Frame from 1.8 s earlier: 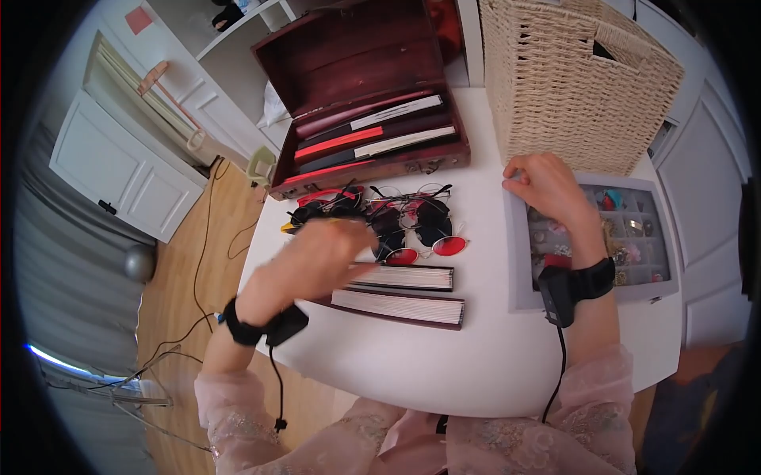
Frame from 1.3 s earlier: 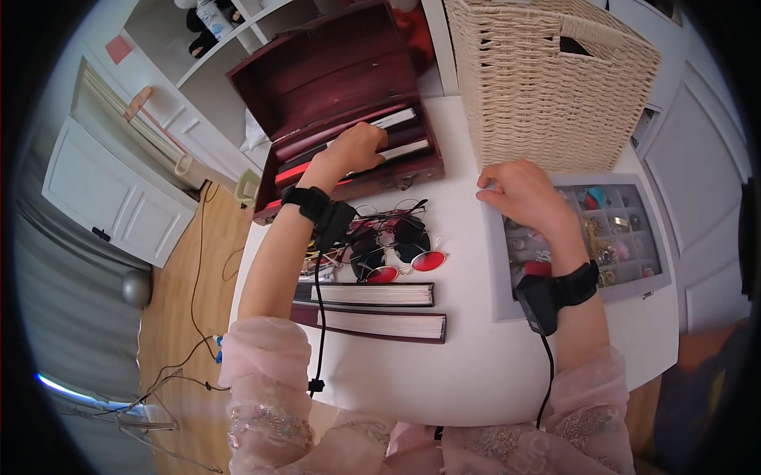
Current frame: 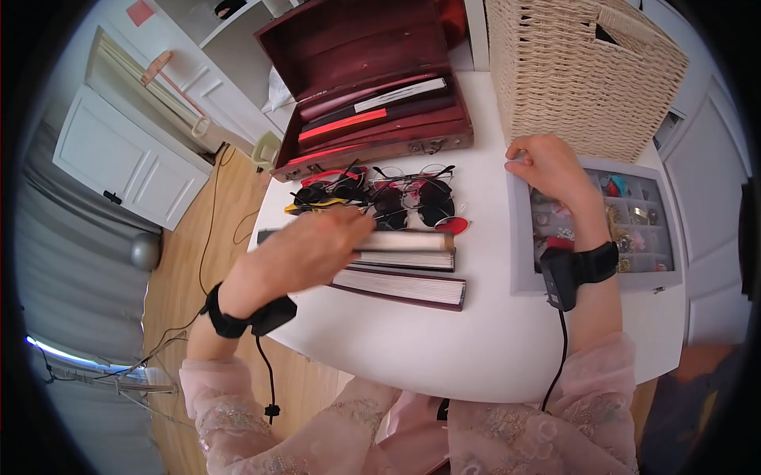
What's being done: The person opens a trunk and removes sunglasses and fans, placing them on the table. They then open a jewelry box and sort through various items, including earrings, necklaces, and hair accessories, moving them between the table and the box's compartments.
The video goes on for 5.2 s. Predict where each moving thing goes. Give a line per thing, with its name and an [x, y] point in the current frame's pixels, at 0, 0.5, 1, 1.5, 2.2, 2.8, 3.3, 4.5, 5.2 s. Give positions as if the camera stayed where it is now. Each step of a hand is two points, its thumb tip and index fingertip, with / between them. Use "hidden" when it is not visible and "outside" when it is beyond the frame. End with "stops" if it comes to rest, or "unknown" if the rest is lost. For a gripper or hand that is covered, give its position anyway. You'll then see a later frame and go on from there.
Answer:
black and cream folding fan: [357, 240] [364, 309] [367, 304] stops
red and dark purple folding fan: [377, 116] [377, 116] [377, 116] [377, 116] [378, 116] [371, 116] [360, 141] [375, 260] [375, 260]
left hand: [351, 258]/[364, 233] [371, 324]/[380, 317] [375, 315]/[384, 301] [356, 116]/[362, 113] [353, 140]/[361, 116] [341, 136]/[347, 117] [310, 169]/[319, 143] [301, 139]/[300, 140] [319, 155]/[325, 148]

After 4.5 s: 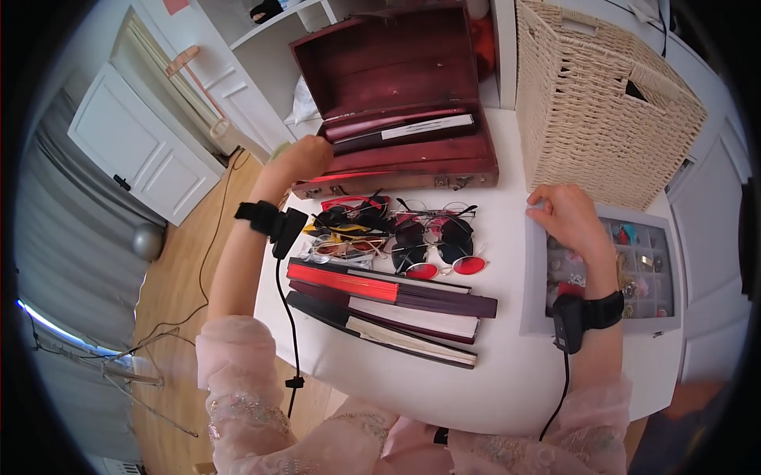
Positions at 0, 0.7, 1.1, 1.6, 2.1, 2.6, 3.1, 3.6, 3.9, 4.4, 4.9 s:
red and maroon folding fan: hidden [396, 174] [399, 171] [401, 163] [397, 153] [391, 271] [394, 315] [394, 325] stops
left hand: [327, 160]/[326, 161] [343, 178]/[348, 172] [351, 178]/[358, 167] [353, 175]/[362, 159] [330, 168]/[337, 147] [312, 273]/[328, 246] [327, 307]/[341, 281] [340, 300]/[343, 275] [345, 298]/[347, 273] [376, 144]/[376, 142] [390, 149]/[394, 128]

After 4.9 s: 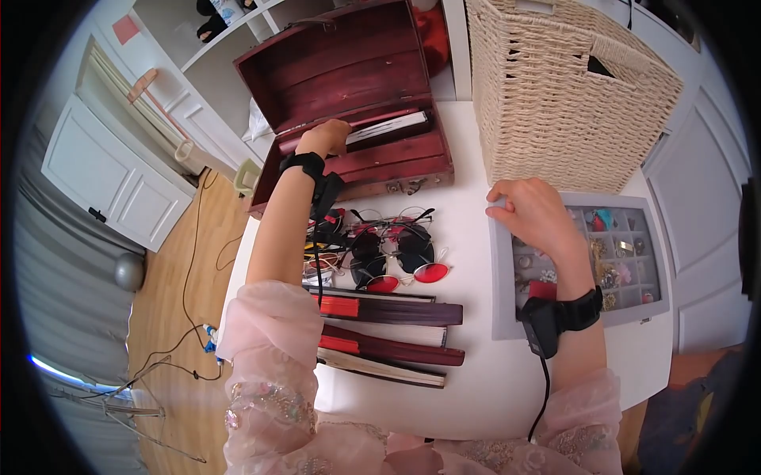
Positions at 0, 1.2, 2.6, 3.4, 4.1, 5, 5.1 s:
black, white and maroon folding fan: [358, 135] [355, 121] [346, 283] [354, 282] stops
left hand: [343, 158]/[346, 134] [343, 141]/[346, 116] [330, 294]/[343, 266] [343, 279]/[349, 263] [341, 162]/[337, 140] [335, 163]/[336, 140] [333, 162]/[335, 142]

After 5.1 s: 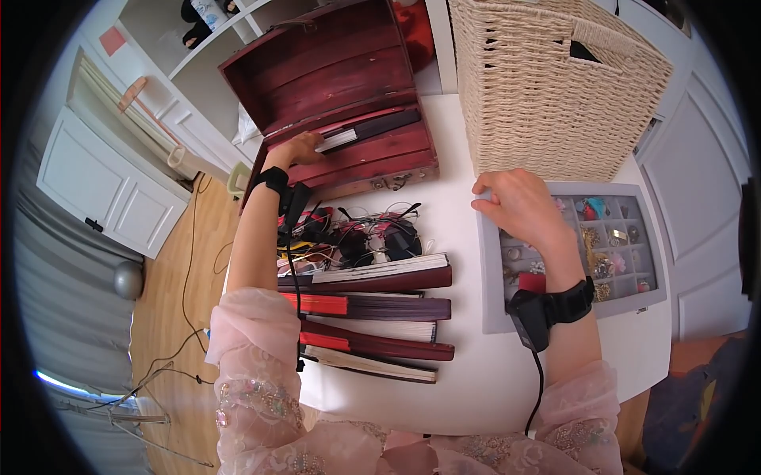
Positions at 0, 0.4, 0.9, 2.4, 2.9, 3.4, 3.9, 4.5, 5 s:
white and dark purple folding fan: [351, 135] [351, 135] [352, 138] [351, 141] [349, 132] [326, 204] [342, 294] [352, 313] [352, 313]
left hand: [320, 161]/[322, 141] [317, 156]/[318, 144] [314, 152]/[315, 141] [320, 158]/[320, 142] [311, 150]/[316, 131] [270, 233]/[278, 204] [282, 308]/[296, 282] [304, 224]/[303, 207] [314, 149]/[322, 135]

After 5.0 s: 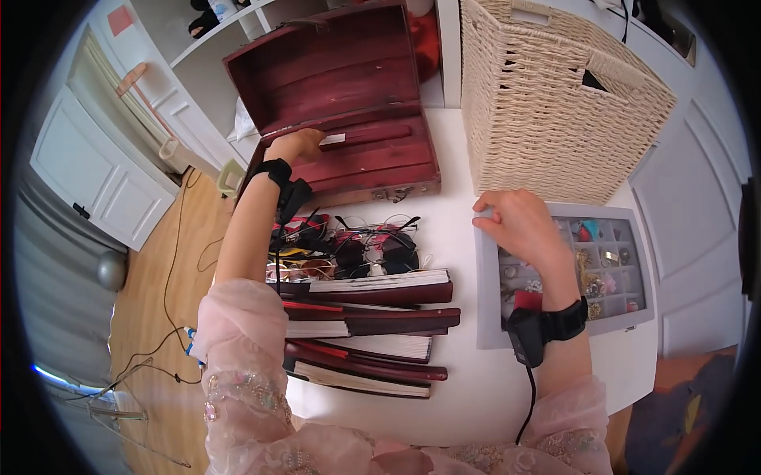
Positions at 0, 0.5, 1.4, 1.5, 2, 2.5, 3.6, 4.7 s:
white and maroon folding fan: [342, 138] [341, 147] [330, 272] [329, 288] [337, 295] stops
left hand: [312, 153]/[321, 139] [311, 166]/[314, 149] [279, 290]/[293, 257] [276, 308]/[289, 274] [294, 313]/[298, 292] [315, 322]/[313, 280] [357, 236]/[342, 202] [516, 356]/[530, 336]
right hand: [480, 221]/[484, 213] [481, 221]/[484, 212] [481, 223]/[484, 212] [481, 223]/[485, 211] [482, 222]/[485, 212] [481, 225]/[484, 214] [480, 223]/[483, 213] [623, 270]/[628, 261]

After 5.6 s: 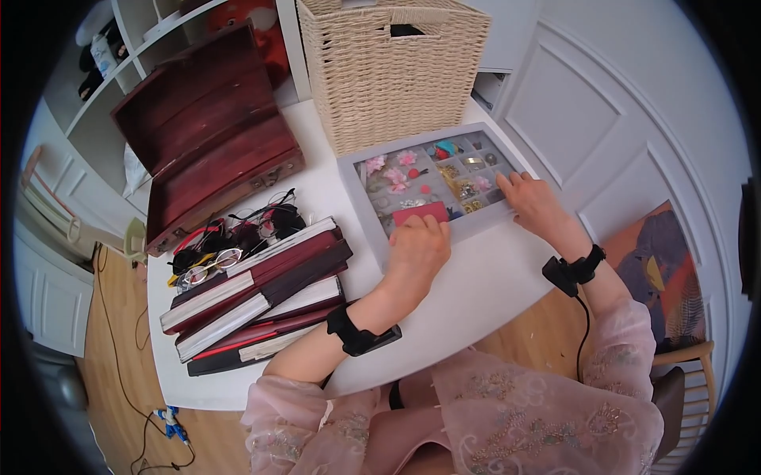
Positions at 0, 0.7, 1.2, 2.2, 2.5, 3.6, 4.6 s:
gray jewelry box with glass lid: [438, 186] [434, 186] [435, 185] [432, 166] [427, 138] [403, 94] [401, 97]
left hand: [408, 257]/[426, 237] [418, 256]/[425, 248] [414, 258]/[423, 251] [422, 214]/[425, 206] [432, 238]/[424, 231] [399, 256]/[407, 253] [409, 260]/[410, 264]
right hand: [521, 200]/[507, 186] [524, 207]/[507, 186] [527, 206]/[509, 187] [499, 195]/[491, 170] [494, 137]/[487, 115] [436, 50]/[436, 41] [439, 45]/[439, 44]

